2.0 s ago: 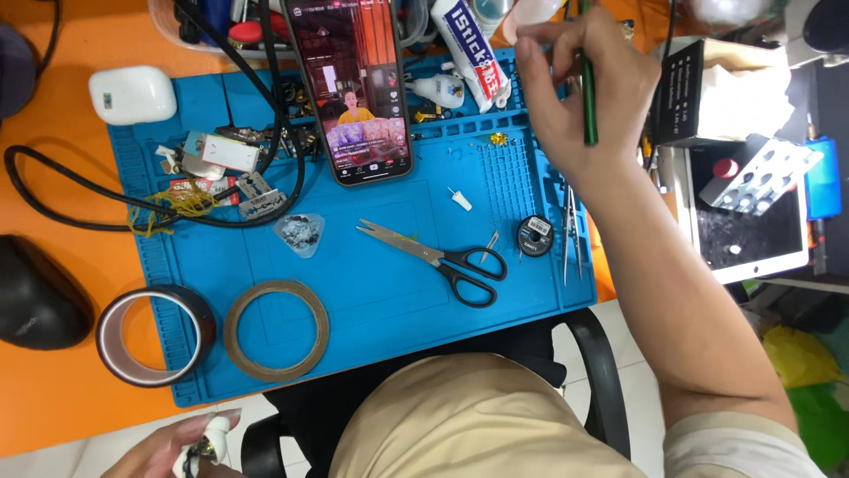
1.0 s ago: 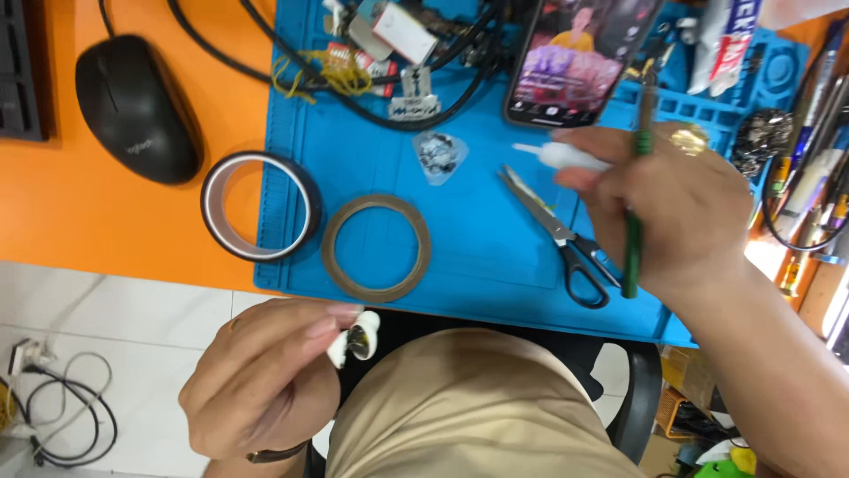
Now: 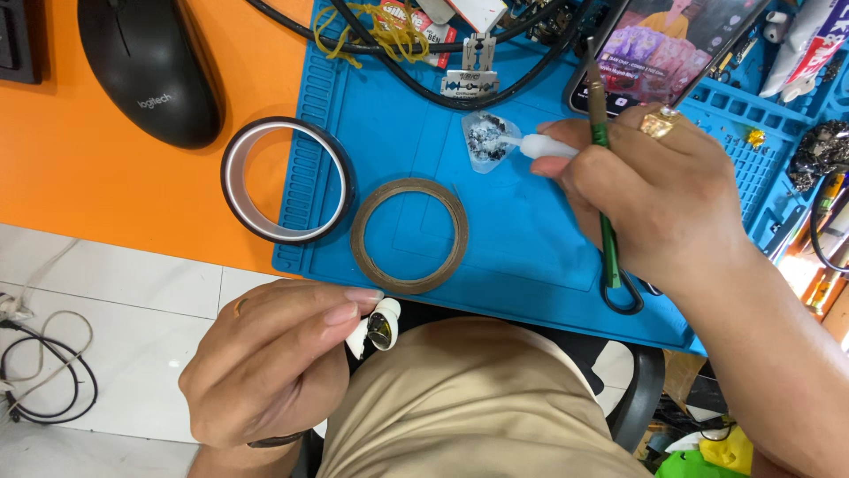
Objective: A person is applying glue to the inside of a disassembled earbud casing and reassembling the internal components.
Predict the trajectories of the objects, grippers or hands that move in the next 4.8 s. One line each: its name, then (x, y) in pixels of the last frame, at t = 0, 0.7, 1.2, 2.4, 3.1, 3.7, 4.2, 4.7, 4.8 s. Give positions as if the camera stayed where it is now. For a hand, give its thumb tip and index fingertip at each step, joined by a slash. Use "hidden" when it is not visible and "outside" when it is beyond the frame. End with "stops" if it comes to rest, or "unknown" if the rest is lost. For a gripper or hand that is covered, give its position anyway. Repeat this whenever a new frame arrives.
white earbud: (377, 327) (378, 328) (373, 331) (390, 328) (404, 285) (507, 380) (512, 395) stops
green-handled precision tool: (602, 166) (587, 169) (612, 181) (668, 295) (542, 241) (669, 431) (658, 452) stops
small white glue bottle: (545, 147) (536, 150) (547, 155) (635, 187) stops
left hand: (345, 302)/(349, 312) (352, 305)/(353, 312) (345, 307)/(348, 316) (336, 299)/(370, 311) (378, 267)/(385, 268) (473, 353)/(493, 349) (485, 373)/(493, 364) stops
right hand: (541, 165)/(585, 210) (534, 172)/(572, 215) (544, 166)/(599, 204) (650, 255)/(663, 227) (519, 223)/(516, 210) (615, 447)/(665, 430) outside/(667, 451) outside/(648, 465) outside/(649, 464)

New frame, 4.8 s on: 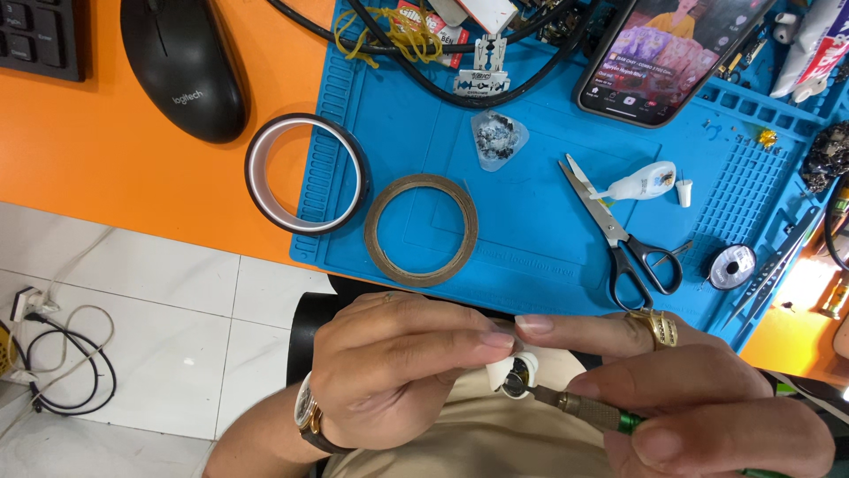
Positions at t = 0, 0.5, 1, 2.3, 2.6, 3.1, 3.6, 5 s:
white earbud: (513, 374) (505, 366) (427, 313) (489, 359) (488, 359) (486, 359) (451, 346) (461, 348)
green-handled precision tool: (657, 433) (676, 427) (551, 228) (615, 432) (612, 429) (613, 429) (619, 293) (690, 347)
left hand: (489, 352)/(493, 343) (474, 340)/(488, 335) (396, 281)/(412, 291) (461, 315)/(482, 328) (458, 317)/(481, 330) (455, 315)/(480, 330) (421, 312)/(447, 316) (449, 314)/(469, 316)
right hand: (612, 476)/(650, 442) (646, 446)/(679, 416) (526, 208)/(522, 193) (575, 451)/(598, 426) (577, 452)/(599, 423) (576, 454)/(599, 426) (570, 257)/(572, 241) (615, 313)/(592, 273)

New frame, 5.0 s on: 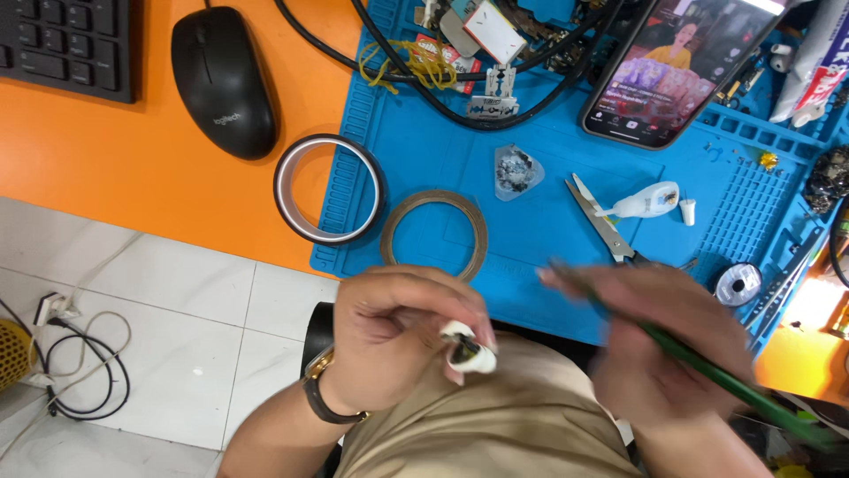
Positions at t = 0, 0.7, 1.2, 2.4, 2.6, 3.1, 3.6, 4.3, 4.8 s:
white earbud: (467, 349) (512, 400) (513, 404) (518, 408) (519, 409) (521, 407) (470, 346) (434, 300) (514, 338)
green-handled precision tool: (683, 353) (656, 449) (670, 442) (686, 431) (686, 431) (686, 428) (664, 321) (575, 254) (646, 461)
left hand: (456, 317)/(475, 319) (520, 363)/(524, 362) (520, 361)/(526, 362) (515, 364)/(531, 366) (513, 366)/(531, 365) (513, 361)/(533, 365) (452, 323)/(477, 321) (414, 287)/(431, 270) (485, 317)/(497, 303)
right hand: (612, 320)/(592, 283) outside/(636, 420) (641, 459)/(609, 419) (690, 446)/(685, 425) (683, 445)/(686, 422) (689, 443)/(688, 422) (622, 290)/(612, 262) (547, 230)/(552, 212) (630, 476)/(631, 435)

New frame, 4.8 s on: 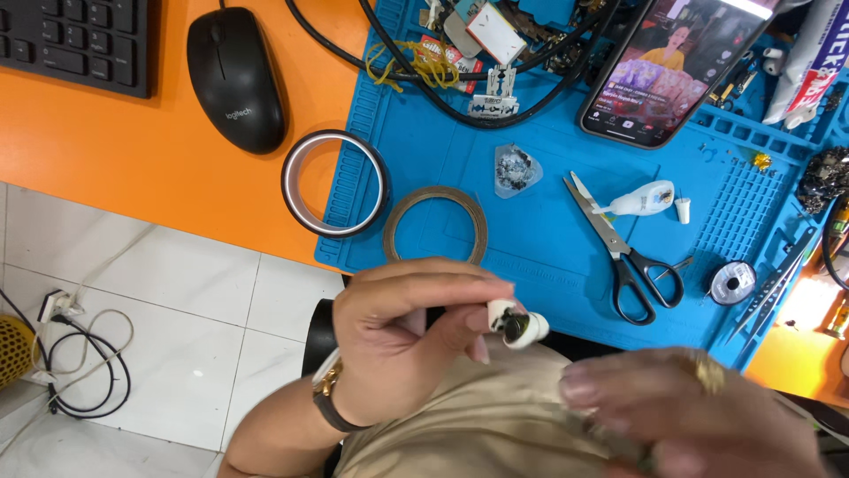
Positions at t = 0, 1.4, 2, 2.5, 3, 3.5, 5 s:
white earbud: (516, 324) (530, 331) (530, 331) (467, 268) (583, 368) (649, 419) (671, 449)
green-handled precision tool: (643, 451) (548, 417) (549, 417) (559, 292) (599, 260) stops
left hand: (488, 304)/(500, 290) (502, 331)/(501, 308) (507, 338)/(506, 310) (446, 283)/(449, 255) (554, 377)/(555, 349) (621, 425)/(626, 401) (638, 436)/(650, 422)
right hand: (628, 464)/(628, 420) (543, 420)/(541, 374) (540, 420)/(542, 376) (548, 272)/(530, 263) (620, 384)/(643, 344) (642, 415)/(674, 398) (675, 461)/(713, 451)

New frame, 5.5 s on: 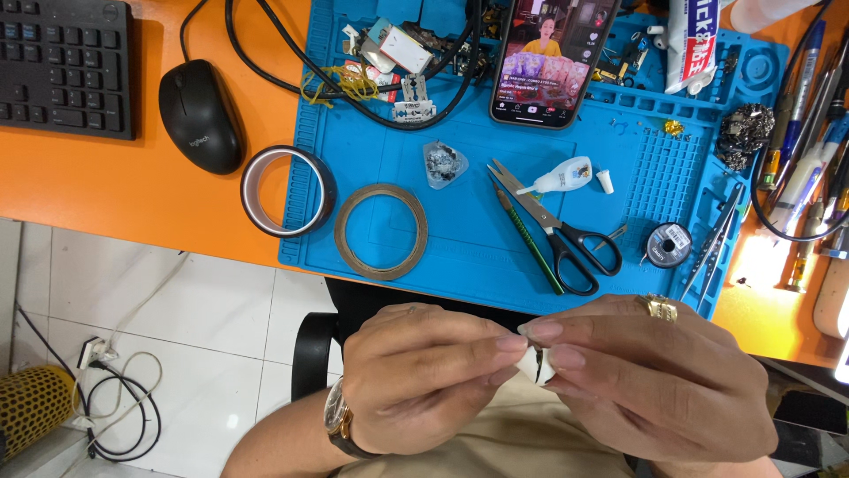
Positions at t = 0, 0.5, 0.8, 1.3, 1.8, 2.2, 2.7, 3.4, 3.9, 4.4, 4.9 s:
white earbud: (536, 361) (539, 359) (544, 348) (568, 342) (586, 328) (602, 353) (591, 365) (608, 322) (594, 340) (591, 374) (588, 425)
left hand: (514, 365)/(512, 349) (507, 356)/(521, 349) (520, 360)/(525, 346) (544, 370)/(547, 351) (558, 352)/(564, 340) (579, 368)/(584, 333) (577, 361)/(565, 377) (567, 323)/(545, 327) (577, 351)/(537, 367) (574, 373)/(525, 384) (569, 395)/(522, 391)
right hand: (550, 376)/(558, 355) (549, 377)/(553, 357) (550, 363)/(567, 340) (567, 341)/(584, 332) (590, 333)/(607, 313) (612, 352)/(624, 335) (593, 371)/(617, 362) (617, 324)/(605, 296) (592, 342)/(582, 328) (607, 369)/(578, 355) (603, 418)/(576, 404)

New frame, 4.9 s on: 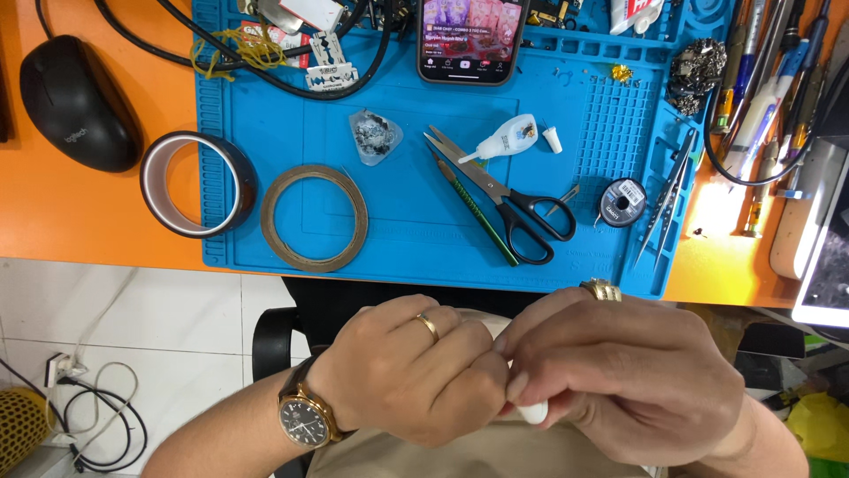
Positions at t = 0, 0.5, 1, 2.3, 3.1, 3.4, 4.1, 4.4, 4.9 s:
white earbud: (533, 410) (524, 426) (543, 395) (530, 395) (425, 351) (293, 309) (286, 257) (298, 245) (298, 245)
green-handled precision tool: (475, 208) (475, 208) (475, 208) (475, 208) (475, 208) (475, 208) (475, 208) (456, 202) (530, 264)
left hand: (513, 380)/(467, 378) (507, 390)/(466, 386) (525, 377)/(477, 381) (508, 392)/(466, 364) (423, 366)/(419, 322) (323, 329)/(291, 288) (307, 272)/(281, 230) (313, 256)/(294, 220) (322, 261)/(286, 217)
right hand: (545, 404)/(519, 389) (534, 424)/(516, 405) (542, 395)/(533, 376) (540, 404)/(518, 369) (439, 344)/(429, 315) (404, 286)/(392, 268) (541, 196)/(536, 188) (451, 212)/(467, 206) (479, 263)/(492, 236)

